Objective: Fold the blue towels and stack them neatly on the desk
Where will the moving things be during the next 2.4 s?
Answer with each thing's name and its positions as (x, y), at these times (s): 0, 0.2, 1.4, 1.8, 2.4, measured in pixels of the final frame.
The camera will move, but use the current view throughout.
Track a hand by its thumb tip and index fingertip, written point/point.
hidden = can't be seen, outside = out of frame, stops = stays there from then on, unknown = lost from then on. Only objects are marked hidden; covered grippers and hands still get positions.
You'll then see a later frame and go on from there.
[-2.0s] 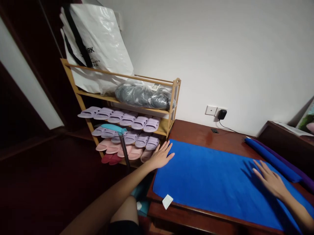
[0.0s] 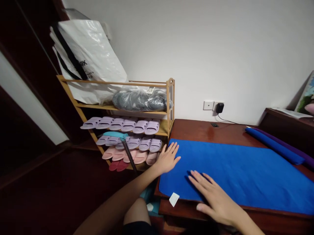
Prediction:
left hand: (181, 158)/(180, 147) (194, 190)/(200, 171) (193, 196)/(201, 176) (189, 181)/(194, 163) (181, 180)/(187, 165)
right hand: (199, 206)/(192, 177) (213, 184)/(210, 164) unknown

